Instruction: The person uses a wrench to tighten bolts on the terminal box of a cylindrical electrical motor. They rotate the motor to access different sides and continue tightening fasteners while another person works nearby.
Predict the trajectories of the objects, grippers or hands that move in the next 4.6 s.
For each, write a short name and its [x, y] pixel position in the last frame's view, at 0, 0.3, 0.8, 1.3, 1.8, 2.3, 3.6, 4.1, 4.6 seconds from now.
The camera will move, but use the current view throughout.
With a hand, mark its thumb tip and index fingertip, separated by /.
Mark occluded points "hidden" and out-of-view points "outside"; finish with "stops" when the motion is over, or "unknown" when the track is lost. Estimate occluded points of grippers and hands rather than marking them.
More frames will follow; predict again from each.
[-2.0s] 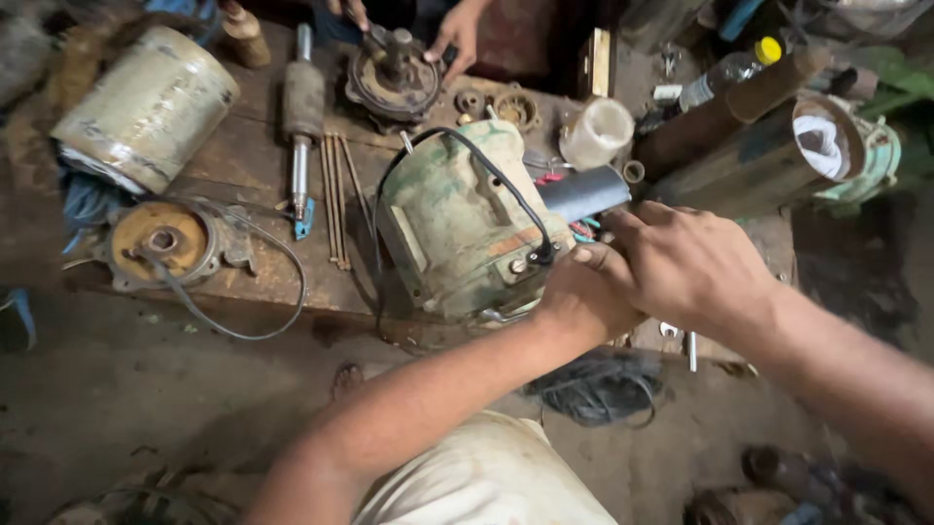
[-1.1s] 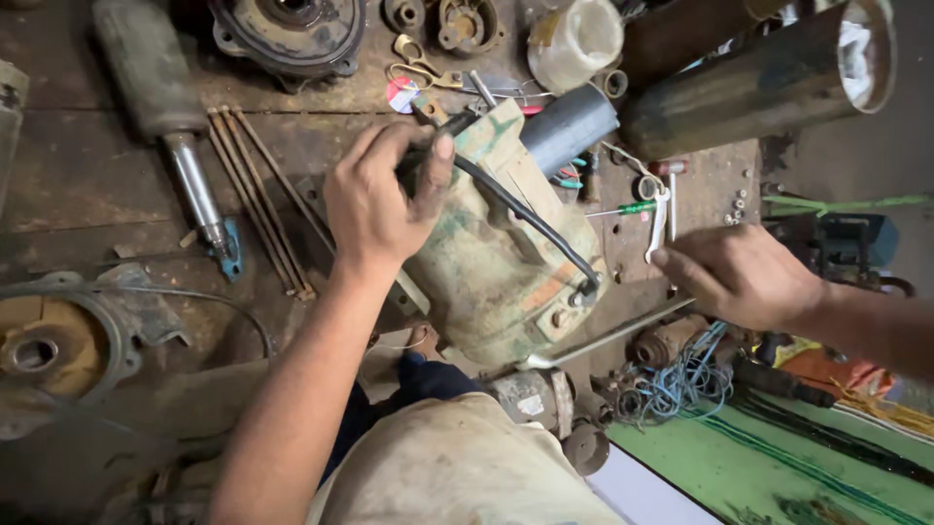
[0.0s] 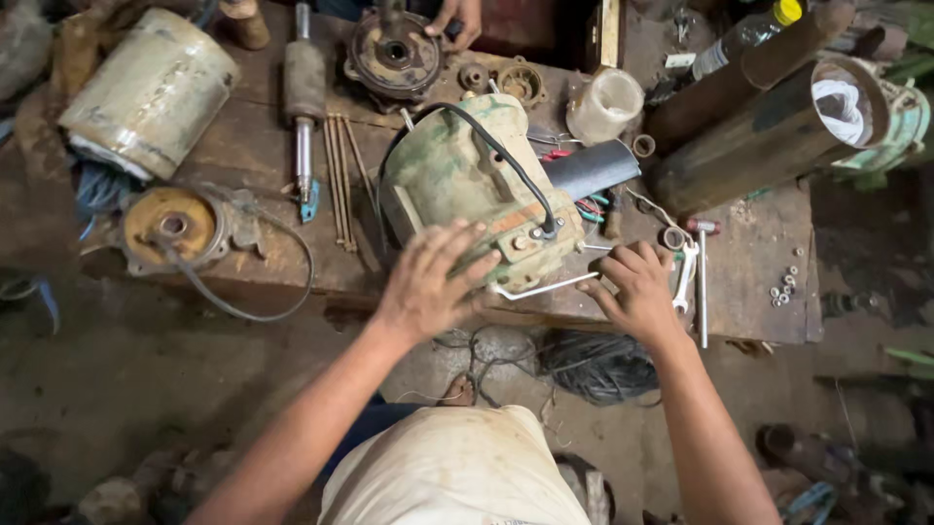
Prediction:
pale green electric motor: [479, 197] [477, 217] [472, 214] [458, 199] [438, 185] [449, 166] [481, 175] [534, 197] [540, 201]
long offset ring wrench: [566, 283] [581, 276] [581, 304] [527, 311] [535, 293] [549, 303] [529, 302] [601, 358] [641, 266]
left hand: [495, 290]/[487, 237] [512, 324]/[496, 262] [495, 317]/[490, 263] [484, 309]/[485, 261] [477, 281]/[467, 224] [436, 101]/[425, 103] [450, 101]/[442, 77] [612, 177]/[590, 154] [616, 159]/[579, 146]
right hand: [586, 288]/[599, 273] [609, 274]/[625, 252] [609, 318]/[614, 281] [585, 327]/[569, 292] [622, 328]/[614, 305] [599, 331]/[622, 323] [532, 317]/[537, 293] [557, 410]/[547, 385] [640, 277]/[655, 261]

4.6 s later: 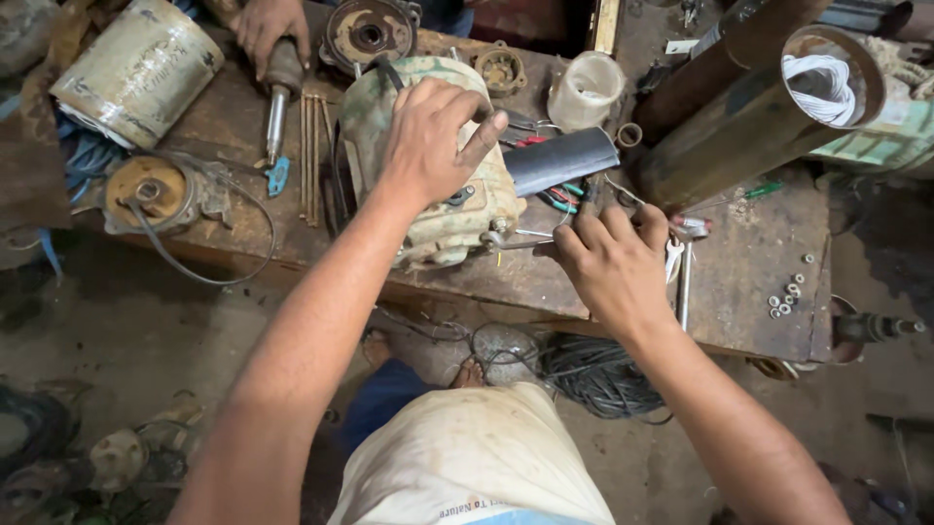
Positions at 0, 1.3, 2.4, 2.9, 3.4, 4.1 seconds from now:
pale green electric motor: [426, 163] [429, 144] [428, 171] [417, 170] stops
long offset ring wrench: [552, 244] [581, 221] [572, 287] [554, 254] [556, 255] [539, 265]
left hand: [505, 120]/[480, 111] [505, 114]/[482, 112] [517, 154]/[494, 119] [509, 148]/[485, 119] stops
right hand: [552, 255]/[566, 238] [617, 227]/[649, 219] [556, 297]/[534, 282] [513, 275]/[514, 269] [509, 277]/[504, 260] [531, 287]/[508, 266]

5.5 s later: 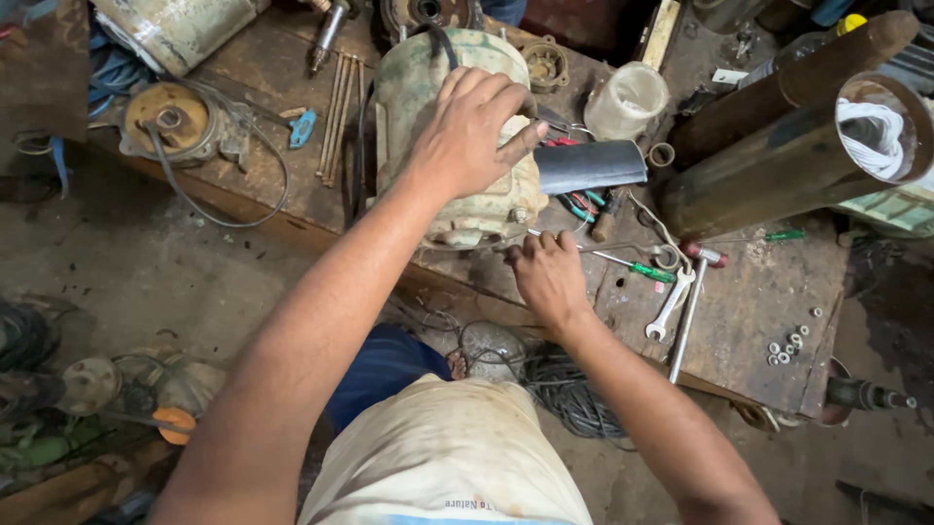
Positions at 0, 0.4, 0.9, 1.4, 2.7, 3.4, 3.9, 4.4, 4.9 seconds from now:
long offset ring wrench: [578, 248] [556, 264] [574, 252] [554, 260] [556, 237] [576, 269] [562, 256] [580, 241] [578, 250]

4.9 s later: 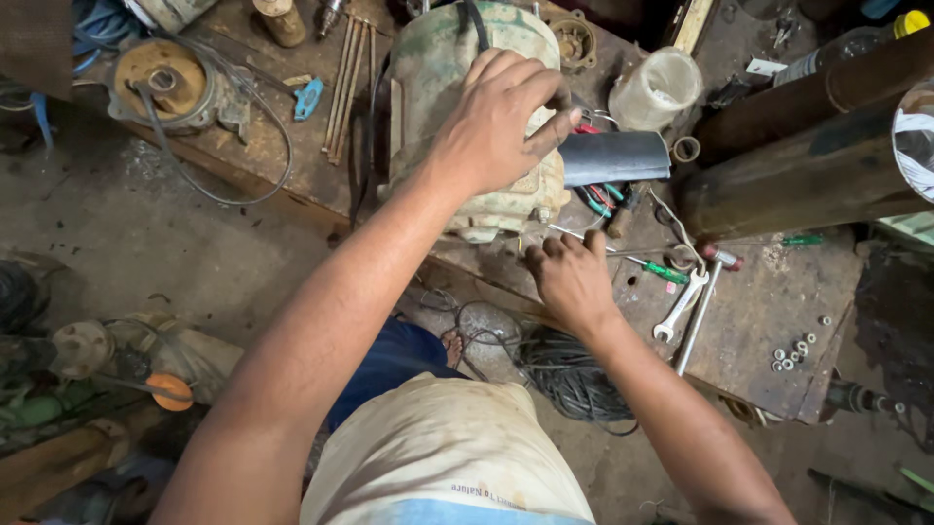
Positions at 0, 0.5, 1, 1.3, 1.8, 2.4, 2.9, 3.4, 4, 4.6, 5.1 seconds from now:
long offset ring wrench: [598, 252] [584, 252] [576, 240] [571, 243] [589, 271] [569, 257] [571, 241] [572, 257] [592, 243] [570, 243] [573, 254]

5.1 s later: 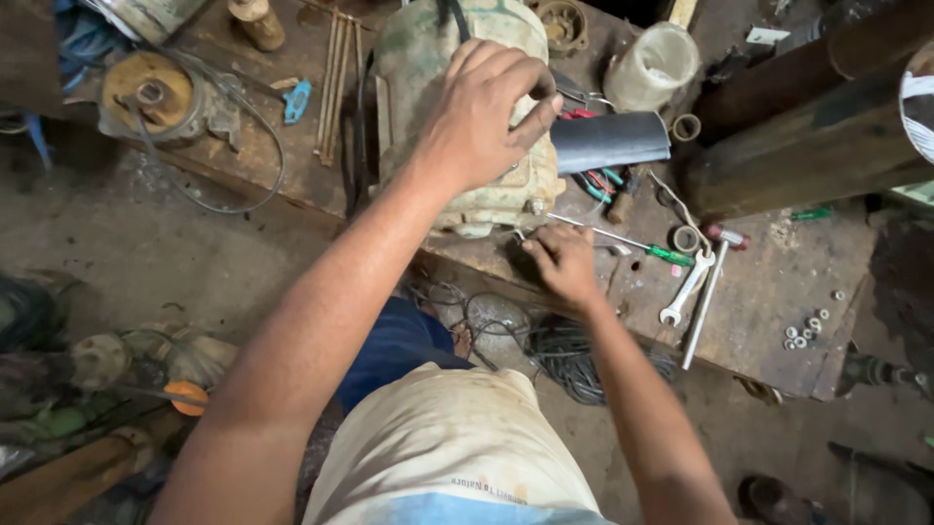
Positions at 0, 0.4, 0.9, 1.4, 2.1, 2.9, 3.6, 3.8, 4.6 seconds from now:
pale green electric motor: [464, 117] [463, 119] [464, 115] [464, 122] [455, 127] [455, 97] [468, 90] [466, 110] [458, 120]
long offset ring wrench: [572, 244] [594, 243] [597, 231] [582, 270] [574, 232] [577, 237] [580, 241] stops
right hand: [527, 240]/[536, 235] [528, 248]/[546, 247] [529, 247]/[550, 241] [526, 261]/[537, 255] [541, 247]/[550, 247] [584, 252]/[596, 178] [578, 247]/[585, 207] [554, 255]/[563, 240] [560, 252]/[565, 248]

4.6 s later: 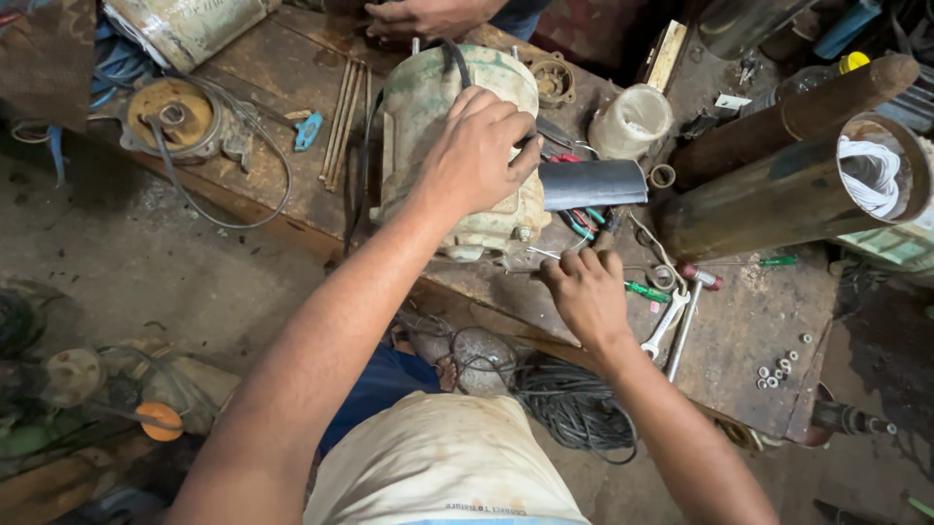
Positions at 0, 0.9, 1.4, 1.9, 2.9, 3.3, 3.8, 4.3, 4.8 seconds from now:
pale green electric motor: [457, 150] [452, 145] [440, 119] [455, 99] [458, 149] [454, 146] [441, 121] [425, 105] [421, 120]
long offset ring wrench: [562, 271] [571, 260] [572, 263] [570, 261] [552, 278] [564, 269] [557, 269] [595, 282] [593, 274]
left hand: [537, 141]/[525, 127] [536, 141]/[524, 130] [536, 137]/[523, 137] [534, 134]/[524, 130] [540, 151]/[522, 149] [539, 153]/[524, 146] [536, 149]/[526, 144] [506, 137]/[502, 143] [518, 159]/[515, 157]
right hand: [544, 277]/[549, 274] [602, 281]/[635, 274] [597, 283]/[616, 277] [572, 265]/[575, 220] [544, 285]/[548, 275] [544, 275]/[552, 271] [586, 279]/[620, 279] [610, 290]/[613, 285] [611, 284]/[618, 274]

